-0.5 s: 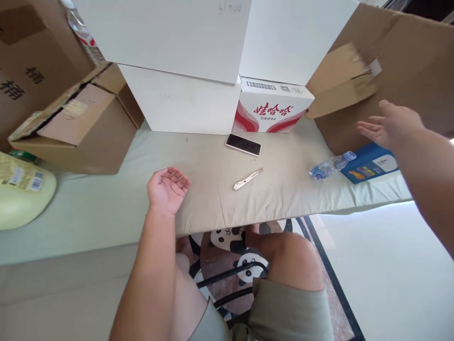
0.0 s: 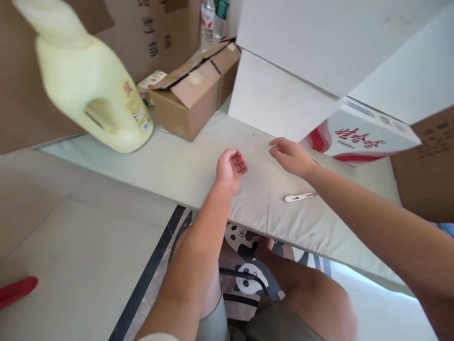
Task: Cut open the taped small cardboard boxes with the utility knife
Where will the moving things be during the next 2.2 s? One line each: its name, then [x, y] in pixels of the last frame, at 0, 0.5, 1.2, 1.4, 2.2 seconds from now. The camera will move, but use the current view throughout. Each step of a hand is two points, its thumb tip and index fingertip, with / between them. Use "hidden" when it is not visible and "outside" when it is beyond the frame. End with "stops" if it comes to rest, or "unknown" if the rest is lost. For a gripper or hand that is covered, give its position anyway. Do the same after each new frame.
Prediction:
small taped brown cardboard box: [186, 98] [196, 98] [271, 188] [272, 193] [260, 153]
left hand: [235, 151]/[238, 154] [200, 146]/[199, 155] [252, 156]/[251, 144] [266, 162]/[268, 160] [261, 164]/[260, 166]
right hand: [269, 153]/[267, 147] [179, 122]/[181, 107] [300, 212]/[317, 189] [318, 222]/[298, 205] [308, 222]/[294, 194]

